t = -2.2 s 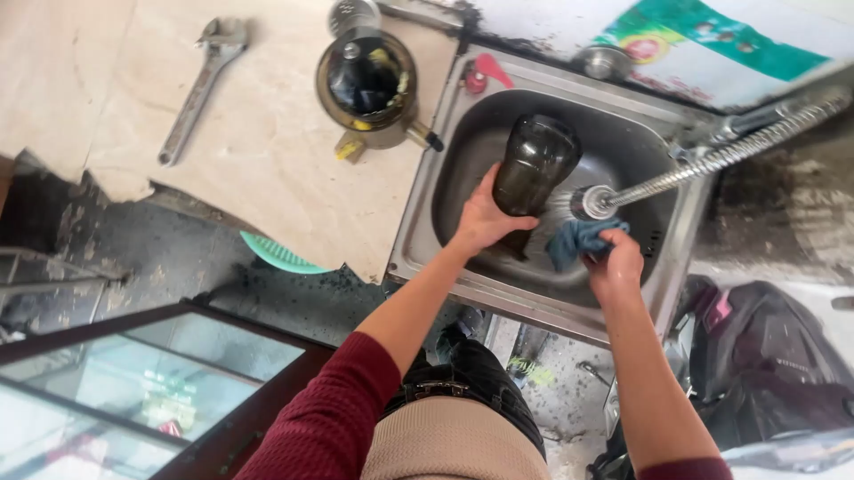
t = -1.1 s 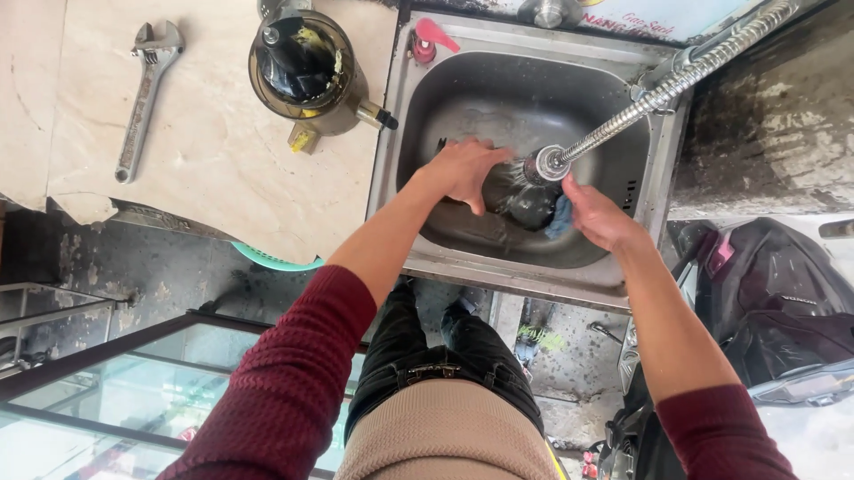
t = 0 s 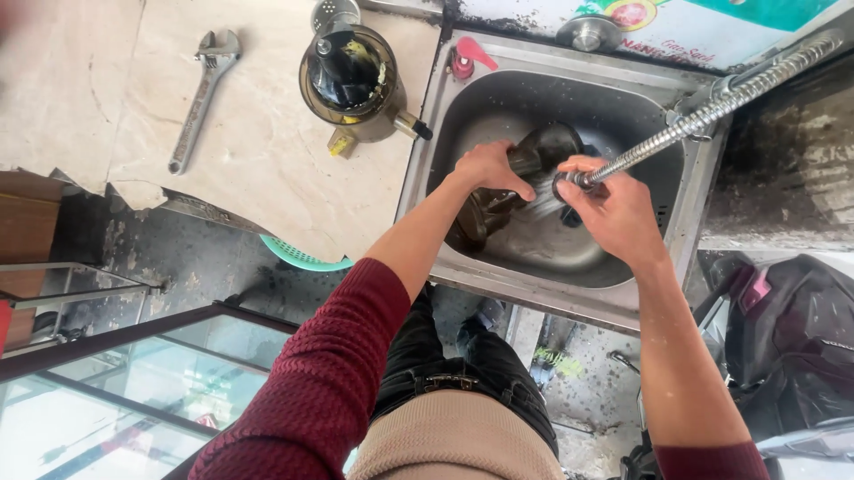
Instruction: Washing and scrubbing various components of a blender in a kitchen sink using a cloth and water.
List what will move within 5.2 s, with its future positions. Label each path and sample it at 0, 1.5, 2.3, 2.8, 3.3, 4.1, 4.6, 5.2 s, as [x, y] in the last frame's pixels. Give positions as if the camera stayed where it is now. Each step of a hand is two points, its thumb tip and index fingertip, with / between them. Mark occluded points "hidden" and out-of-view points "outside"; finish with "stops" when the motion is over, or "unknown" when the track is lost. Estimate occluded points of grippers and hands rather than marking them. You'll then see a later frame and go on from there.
smoky plastic juicer lid with feed chute: [518, 180] [305, 111] [279, 181] hidden hidden hidden hidden hidden
chrome flexible faucet sprayer: [571, 183] [607, 181] [591, 137] [580, 109] [592, 117] [612, 131] stops
black juicer auger: [343, 68] [343, 68] [343, 68] [343, 68] [343, 68] [315, 7] [526, 157] [543, 173]
smoky juicer bowl with spouts: [352, 87] [352, 87] [352, 87] [352, 87] [352, 87] [358, 55] [348, 61] [348, 61]
left hand: [533, 200]/[512, 147] [295, 173]/[216, 110] [278, 183]/[282, 190] [377, 159]/[370, 150] [204, 252]/[200, 251] [344, 66]/outside [481, 126]/[484, 126] [569, 175]/[533, 183]
right hand: [560, 186]/[566, 169] [610, 171]/[608, 155] unknown

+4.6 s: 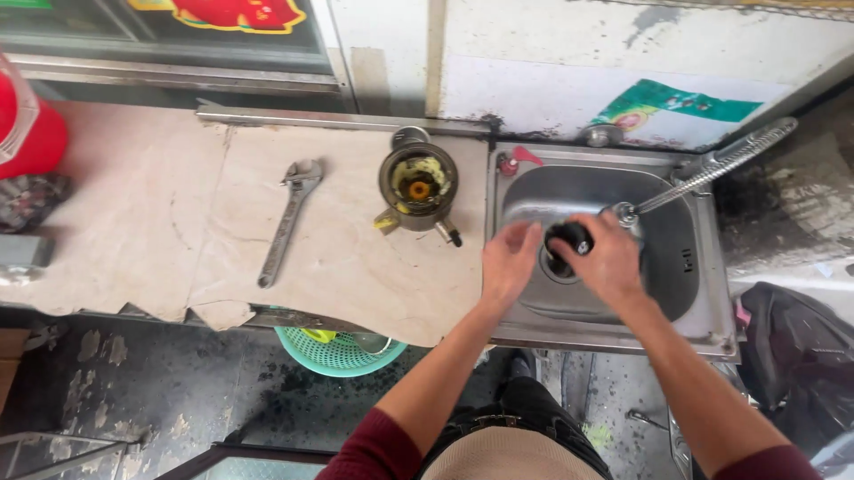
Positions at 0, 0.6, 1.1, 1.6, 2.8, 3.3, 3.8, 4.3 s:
chrome flexible faucet sprayer: [623, 215] [623, 215] [607, 221] [606, 218] [589, 205] [597, 215] [611, 232] [609, 228]
black juicer auger: [567, 244] [556, 255] [557, 239] [560, 235] [546, 233] [546, 230] [549, 242] [549, 243]
left hand: [539, 226]/[530, 226] [583, 253]/[549, 264] [587, 239]/[544, 236] [583, 251]/[560, 218] [560, 251]/[542, 215] [562, 247]/[540, 212] [540, 210]/[556, 233] [541, 211]/[562, 240]
right hand: [552, 242]/[570, 220] [624, 248]/[641, 215] [607, 224]/[608, 210] [607, 220]/[604, 208] [590, 202]/[589, 191] [599, 217]/[598, 207] [614, 237]/[608, 226] [610, 229]/[604, 218]

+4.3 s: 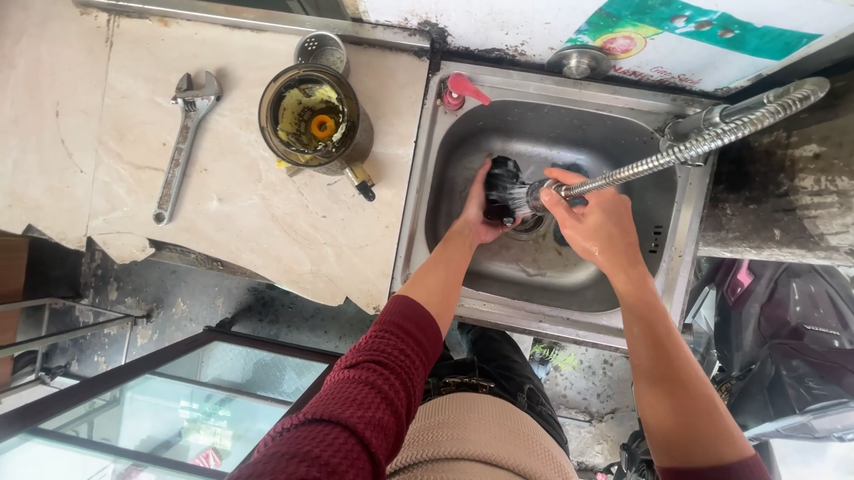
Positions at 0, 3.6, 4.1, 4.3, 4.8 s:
chrome flexible faucet sprayer: [543, 196] [577, 165] stops
black juicer auger: [503, 191] [312, 262] [312, 262] [312, 262] hidden
round juicer strainer basket: [311, 117] [333, 109] [440, 170] [476, 190] [551, 232]
left hand: [490, 154]/[518, 189] [135, 222]/[124, 209] unknown
right hand: [548, 197]/[549, 178] [377, 101]/[388, 119] unknown

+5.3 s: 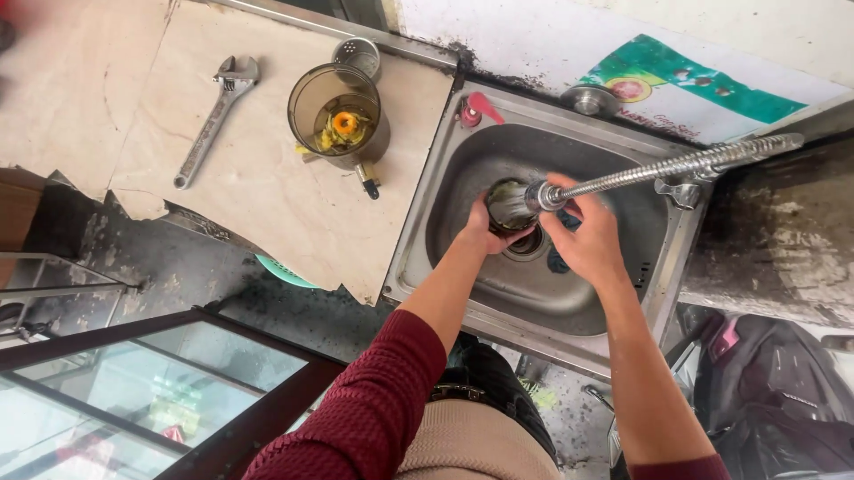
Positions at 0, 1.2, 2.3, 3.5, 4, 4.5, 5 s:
round juicer strainer basket: [510, 207] [529, 196] [501, 189] [511, 209] [505, 209] [510, 201] [511, 204]
left hand: [488, 186]/[508, 213] [517, 165]/[534, 194] [527, 188]/[485, 173] [510, 229]/[502, 182] [493, 229]/[499, 182] [510, 227]/[507, 181] [516, 213]/[505, 164]
right hand: [544, 211]/[554, 173] [548, 211]/[552, 200] [546, 208]/[553, 195] [518, 227]/[537, 213] [516, 203]/[520, 207] [509, 198]/[517, 204] [523, 199]/[534, 200]

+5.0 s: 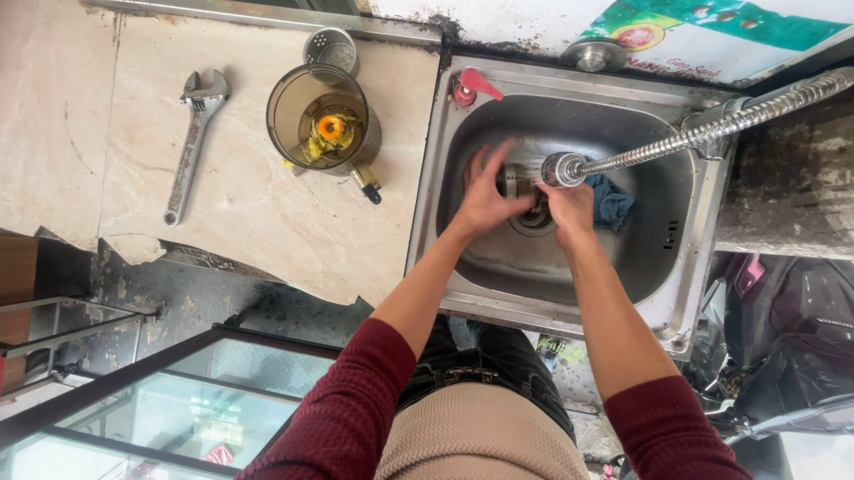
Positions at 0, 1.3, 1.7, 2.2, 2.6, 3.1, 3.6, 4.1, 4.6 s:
blue cloth: [608, 203] [520, 209] [529, 201] [534, 262] [526, 202] [510, 209] [525, 156] [519, 230] [526, 219]
round juicer strainer basket: [520, 187] [497, 176] [495, 163] [498, 189] [499, 182] [503, 177] [505, 178] [504, 186] [519, 209]
left hand: [528, 198]/[509, 145] [499, 138]/[480, 170] [516, 161]/[489, 172] [498, 156]/[487, 173] [497, 151]/[498, 170] [496, 156]/[499, 175] [506, 161]/[509, 183] [498, 141]/[485, 167] [507, 175]/[513, 200]
right hand: [532, 179]/[543, 177] [519, 241]/[504, 229] [514, 220]/[529, 197] [547, 250]/[555, 250] [513, 216]/[520, 201] [503, 236]/[507, 222] [522, 171]/[525, 169] [524, 224]/[528, 218] [535, 181]/[538, 179]

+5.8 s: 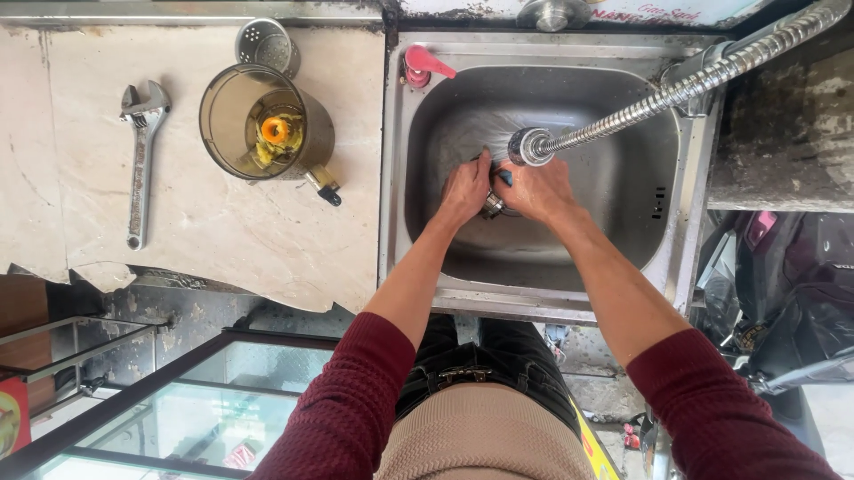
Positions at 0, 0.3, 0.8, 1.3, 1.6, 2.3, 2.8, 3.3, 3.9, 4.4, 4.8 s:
blue cloth: [504, 177] [530, 172] [508, 172] [497, 154] [491, 145] [487, 173] [494, 210] [510, 182] [518, 190] [513, 232] [487, 171]
round juicer strainer basket: [492, 195] [495, 187] [492, 189] [487, 180] [490, 181] [472, 149] [475, 160] [473, 164] [479, 169] [479, 166] [467, 172]
left hand: [485, 151]/[490, 185] [470, 146]/[484, 177] [480, 144]/[487, 175] [464, 140]/[483, 166] [466, 140]/[485, 165] [470, 119]/[481, 149] [456, 121]/[473, 156] [484, 146]/[477, 177] [483, 140]/[476, 157] [467, 113]/[462, 139] [467, 155]/[466, 170]
right hand: [491, 176]/[507, 181] [521, 169]/[537, 173] [485, 169]/[501, 173] [502, 162]/[517, 163] [489, 155]/[498, 153] [483, 158]/[484, 147] [497, 193]/[502, 187] [508, 150]/[517, 148] [518, 171]/[529, 166] [519, 219]/[523, 211] [495, 164]/[497, 165]

